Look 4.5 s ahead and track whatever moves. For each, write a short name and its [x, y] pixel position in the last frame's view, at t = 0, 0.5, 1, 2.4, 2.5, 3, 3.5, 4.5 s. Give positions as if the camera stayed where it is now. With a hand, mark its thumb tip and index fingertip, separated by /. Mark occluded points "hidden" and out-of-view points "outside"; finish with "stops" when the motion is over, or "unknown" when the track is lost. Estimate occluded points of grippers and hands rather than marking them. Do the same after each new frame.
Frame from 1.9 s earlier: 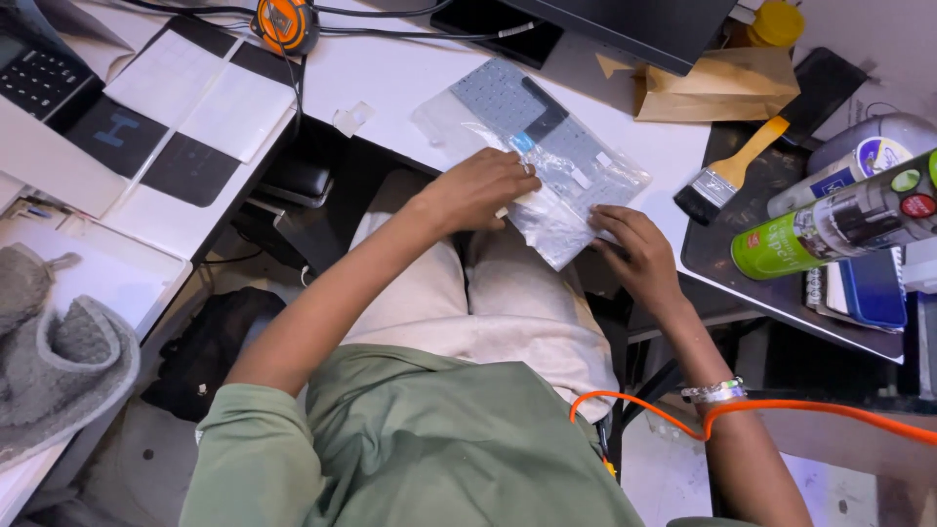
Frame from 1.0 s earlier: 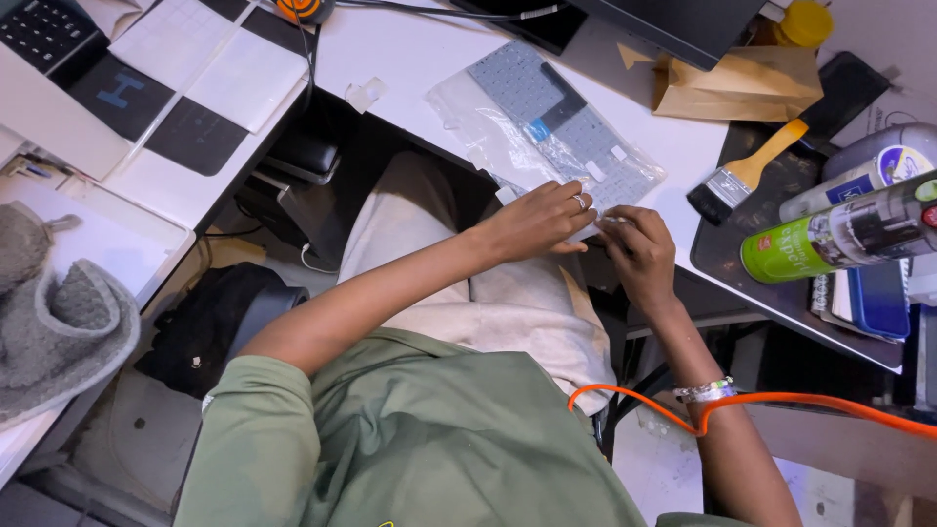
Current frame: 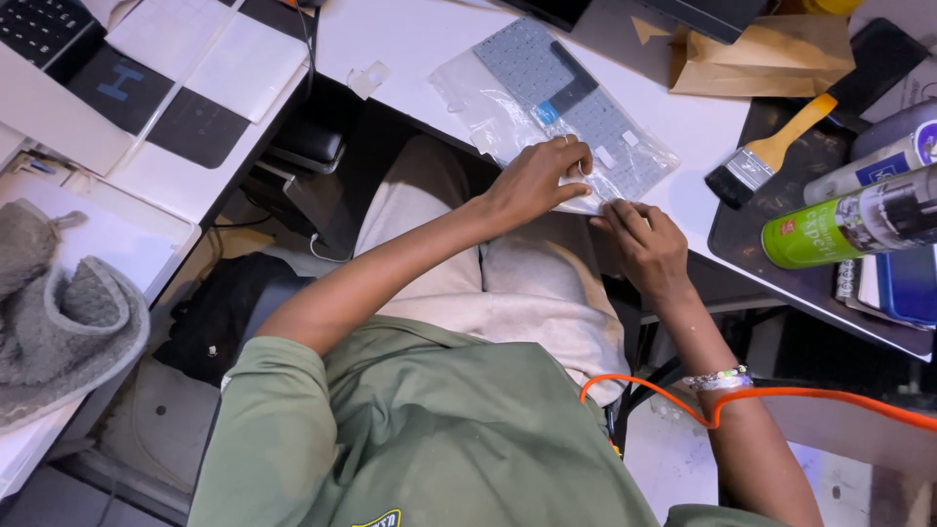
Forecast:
laptop keyboard in clear plastic bag: [559, 114] [557, 114] [556, 115] [558, 118] [558, 117] [560, 119] [567, 115] [581, 115]
left hand: [589, 193]/[585, 177] [578, 182]/[572, 177] [551, 192]/[552, 197] [541, 210]/[547, 194] [548, 204]/[551, 189] [556, 196]/[575, 172] [591, 170]/[616, 136] [604, 157]/[654, 121]
right hand: [597, 215]/[605, 209] [584, 214]/[585, 200] [582, 213]/[586, 202] [583, 212]/[580, 197] [582, 210]/[580, 197] [578, 205]/[581, 195] [590, 195]/[602, 170] [601, 200]/[607, 195]

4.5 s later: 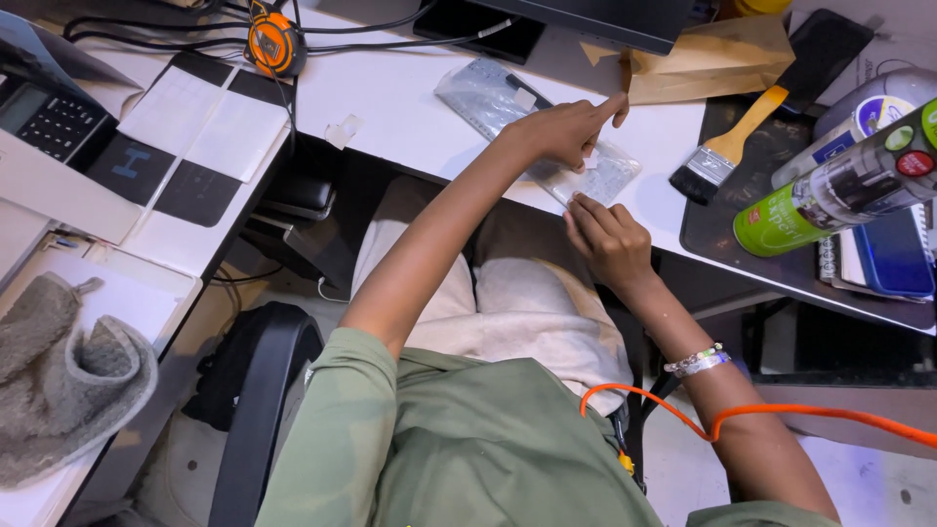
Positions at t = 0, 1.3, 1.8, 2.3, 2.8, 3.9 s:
laptop keyboard in clear plastic bag: [539, 133] [537, 135] [541, 132] [533, 140] [516, 167] [521, 165]
left hand: [570, 168]/[609, 129] [578, 179]/[593, 160] [524, 150]/[521, 128] [439, 109]/[438, 97] [413, 150]/[418, 148] [444, 169]/[442, 168]
right hand: [569, 208]/[573, 202] [560, 217]/[570, 207] [566, 214]/[576, 213] [576, 223]/[582, 220] [590, 224]/[595, 225] [589, 221]/[597, 226]

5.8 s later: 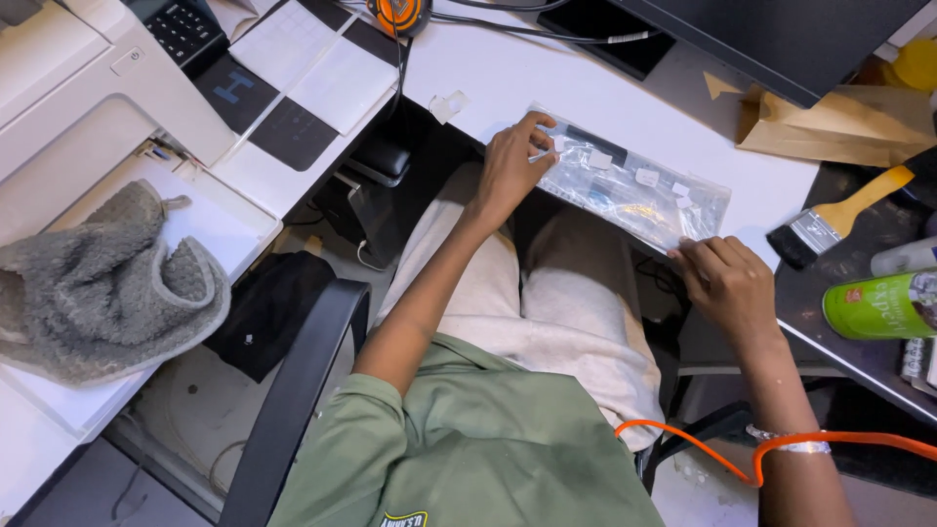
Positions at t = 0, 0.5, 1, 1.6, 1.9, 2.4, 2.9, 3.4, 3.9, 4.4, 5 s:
small piece of white tape: [559, 143] [562, 145] [564, 146] [601, 103] [626, 137] [550, 214] [539, 205] [566, 172] [595, 136] [577, 146] [582, 148]
left hand: [559, 156]/[556, 129] [561, 154]/[551, 116] [555, 159]/[545, 122] [555, 157]/[539, 132] [561, 154]/[554, 130] [562, 167]/[565, 137] [566, 158]/[572, 130] [565, 164]/[562, 144] stops
right hand: [671, 253]/[685, 249] [668, 231]/[682, 239] [565, 144]/[569, 141] [611, 94]/[606, 102] [634, 119]/[637, 127] [562, 223]/[550, 212] [565, 208]/[544, 210] [580, 167]/[594, 144] [594, 131]/[590, 135] [580, 150]/[580, 155] [577, 152]/[583, 154]

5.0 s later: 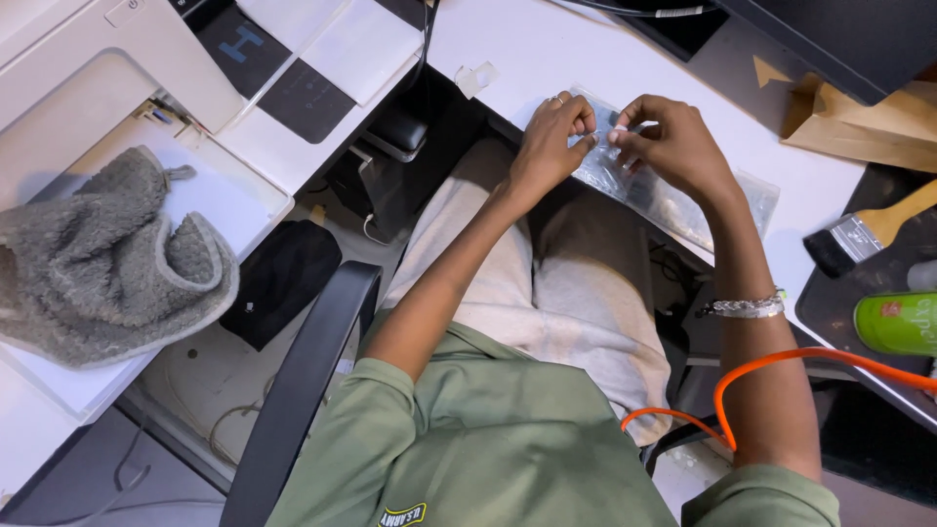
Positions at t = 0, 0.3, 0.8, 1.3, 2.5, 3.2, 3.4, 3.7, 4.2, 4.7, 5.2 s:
left hand: [595, 139]/[590, 131] [591, 139]/[589, 133] [592, 138]/[590, 132] [593, 139]/[589, 131] [283, 19]/[295, 13] [311, 36]/[300, 15] [316, 34]/[290, 15] [335, 33]/[319, 17] [402, 24]/[399, 10] [475, 24]/[487, 15] [610, 122]/[614, 122]
right hand: [609, 138]/[615, 141] [604, 142]/[609, 151] [615, 140]/[612, 150] [605, 150]/[626, 131] [619, 143]/[635, 132] [607, 151]/[627, 143] [607, 149]/[628, 137] [606, 148]/[627, 140] [603, 148]/[624, 140] [602, 147]/[619, 139] [614, 116]/[613, 118]

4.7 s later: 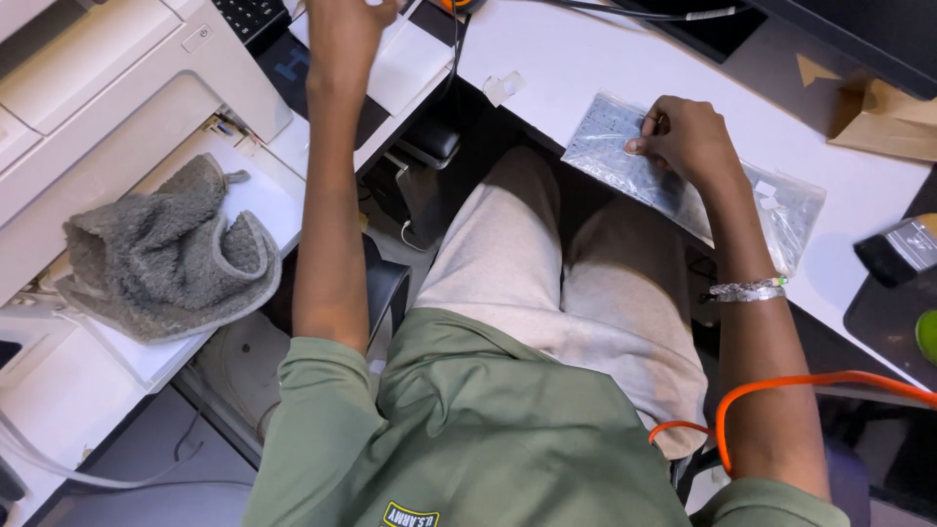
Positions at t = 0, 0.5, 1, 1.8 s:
small piece of clear tape: hidden [634, 122] [629, 129] [621, 148]
left hand: [503, 36]/[514, 28] [634, 125]/[638, 124] [626, 146]/[616, 126] [619, 159]/[599, 126]
right hand: [630, 151]/[647, 143] [639, 119]/[638, 121] [640, 128]/[644, 133] [623, 150]/[629, 136]

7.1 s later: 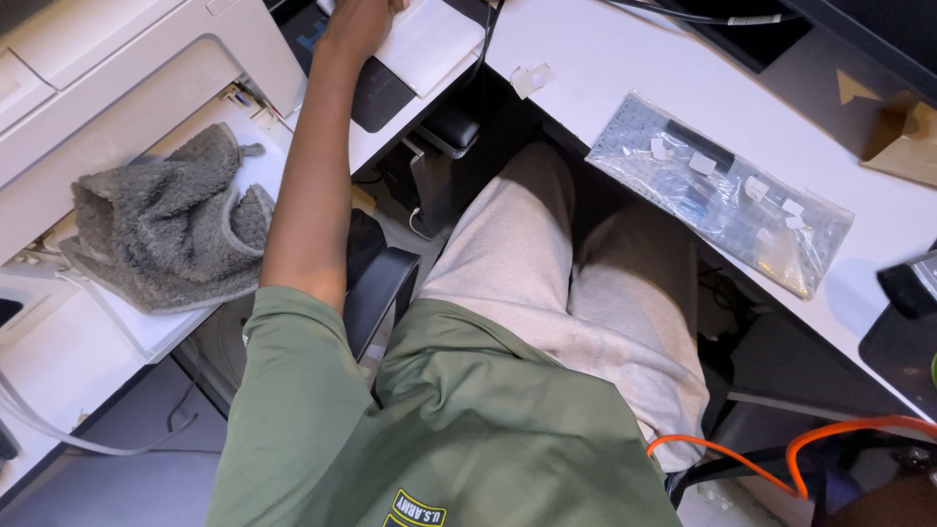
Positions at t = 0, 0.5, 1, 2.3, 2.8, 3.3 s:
small piece of clear tape: hidden hidden hidden [810, 171] [830, 160] hidden

